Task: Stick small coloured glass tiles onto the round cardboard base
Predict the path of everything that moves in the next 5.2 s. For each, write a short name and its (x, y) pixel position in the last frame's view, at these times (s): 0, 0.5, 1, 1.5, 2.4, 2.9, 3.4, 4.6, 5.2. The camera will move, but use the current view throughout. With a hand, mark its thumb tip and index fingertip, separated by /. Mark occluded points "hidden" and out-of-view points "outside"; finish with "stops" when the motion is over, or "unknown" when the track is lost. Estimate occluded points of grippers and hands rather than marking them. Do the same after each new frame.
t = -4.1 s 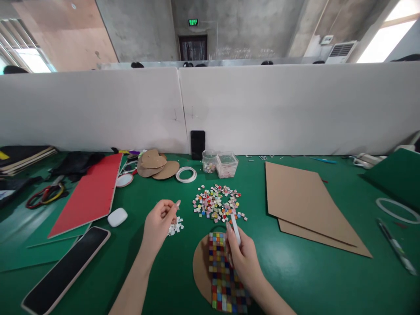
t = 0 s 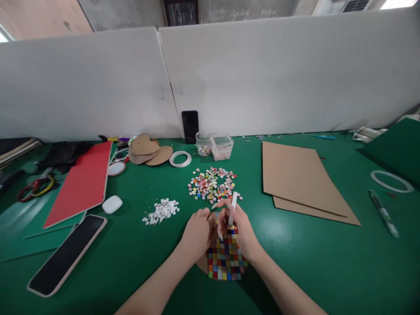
white double-sided tape roll: (232, 213) (219, 215) (216, 225) (207, 218) (213, 207) (208, 217) stops
small blue glass tile: hidden (194, 199) (192, 199) (193, 201) (185, 198) (196, 203) (196, 202) (203, 210) (198, 204)
left hand: (210, 229)/(214, 225) (194, 203)/(196, 215) (194, 199)/(195, 204) (192, 197)/(193, 202) (187, 198)/(188, 201) (197, 201)/(198, 205) (197, 199)/(202, 207) (201, 208)/(200, 212) (199, 202)/(194, 197)
right hand: (229, 204)/(217, 207) (220, 210)/(214, 236) (215, 218)/(211, 244) (213, 217)/(208, 231) (216, 209)/(209, 213) (210, 223)/(203, 228) (210, 221)/(204, 228) (211, 219)/(207, 228) (208, 222)/(202, 230)

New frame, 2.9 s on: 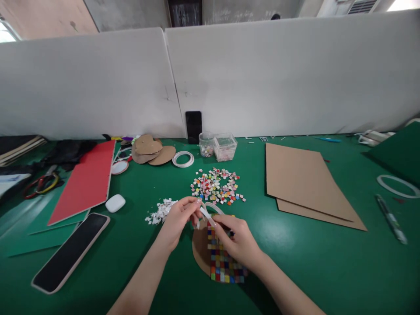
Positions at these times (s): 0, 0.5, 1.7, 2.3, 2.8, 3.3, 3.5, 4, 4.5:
white double-sided tape roll: (212, 218) (211, 218) (213, 220) (211, 218) (211, 217) (243, 212) (242, 218) (240, 225) (244, 223)
small blue glass tile: (199, 204) (200, 203) (207, 211) (202, 205) (199, 202) (216, 218) (221, 229) (218, 233) (218, 218)
left hand: (201, 201)/(202, 205) (201, 200)/(206, 208) (205, 209)/(204, 213) (204, 203)/(198, 197) (196, 199)/(189, 189) (215, 218)/(211, 209) (220, 227)/(212, 208) (223, 230)/(216, 204) (213, 219)/(210, 212)
right hand: (214, 224)/(207, 229) (214, 222)/(208, 229) (215, 220)/(211, 229) (212, 223)/(206, 231) (212, 225)/(207, 234) (243, 197)/(242, 213) (225, 210)/(228, 231) (216, 219)/(217, 239) (220, 214)/(222, 234)

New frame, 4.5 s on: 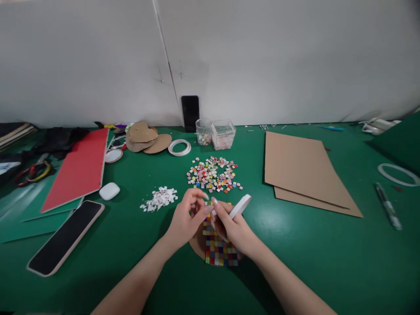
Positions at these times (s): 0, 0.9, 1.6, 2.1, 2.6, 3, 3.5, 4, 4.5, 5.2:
left hand: (207, 206)/(205, 199) (208, 218)/(210, 223) (209, 219)/(208, 224) (210, 224)/(205, 224) (208, 221)/(208, 224) (209, 221)/(207, 225) (207, 221)/(208, 224) (208, 218)/(209, 223) stops

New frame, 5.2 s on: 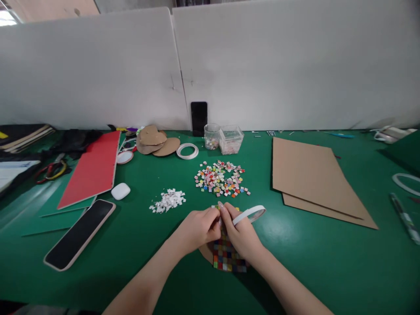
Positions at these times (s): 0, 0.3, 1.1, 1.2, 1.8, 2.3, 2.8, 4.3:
white double-sided tape roll: (249, 216) (249, 216) (248, 215) (248, 215) (248, 215) (245, 213) (242, 212) (245, 208)
left hand: (216, 220)/(217, 226) (217, 220)/(217, 227) (216, 221)/(216, 226) (216, 221)/(217, 226) (212, 219)/(213, 224) (212, 223)/(213, 226) (207, 216)/(209, 220) (170, 192)/(174, 188)
right hand: (220, 208)/(221, 221) (220, 209)/(222, 222) (220, 208)/(221, 223) (220, 208)/(221, 223) (220, 208)/(221, 222) (219, 206)/(218, 223) (219, 205)/(224, 227) (218, 203)/(218, 209)

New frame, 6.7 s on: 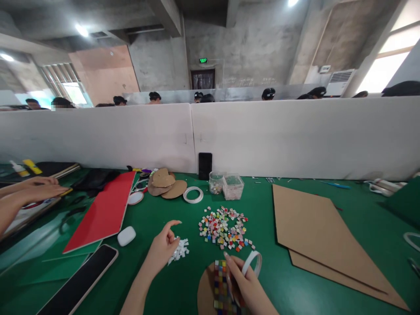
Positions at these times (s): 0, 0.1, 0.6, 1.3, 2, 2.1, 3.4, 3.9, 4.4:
left hand: (178, 236)/(180, 225) (178, 236)/(180, 228) (178, 235)/(180, 230) (178, 238)/(181, 234) (170, 244)/(176, 230) (171, 243)/(177, 229) (173, 242)/(178, 226) (181, 233)/(182, 227) (179, 233)/(180, 227)
right hand: (226, 255)/(224, 269) (227, 255)/(225, 269) (226, 256)/(228, 271) (227, 256)/(228, 271) (225, 258)/(227, 274) (226, 257)/(228, 273) (225, 257)/(229, 276) stops

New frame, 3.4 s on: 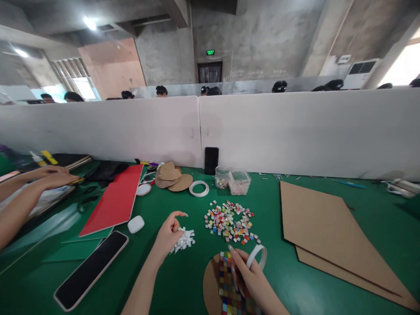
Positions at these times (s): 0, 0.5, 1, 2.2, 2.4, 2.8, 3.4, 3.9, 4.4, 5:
white double-sided tape roll: (257, 259) (257, 259) (256, 260) (253, 255) (261, 255) (261, 255) (260, 256) (259, 253) (258, 250) (256, 249)
small blue glass tile: (230, 248) (230, 248) (229, 249) (229, 250) (227, 268) (223, 272) stops
left hand: (180, 233)/(185, 218) (187, 224)/(188, 218) (186, 224)/(187, 219) (228, 252)/(225, 265) (227, 264)/(221, 276) (221, 269)/(218, 281) (221, 274)/(220, 277) (219, 276)/(218, 283) (212, 272)/(212, 281) (209, 285)/(211, 297)
right hand: (231, 249)/(234, 267) (231, 250)/(235, 269) (230, 251)/(234, 269) (233, 252)/(233, 268) (239, 248)/(241, 267) (241, 247)/(241, 266) (241, 247)/(242, 267) (240, 246)/(242, 266) stops

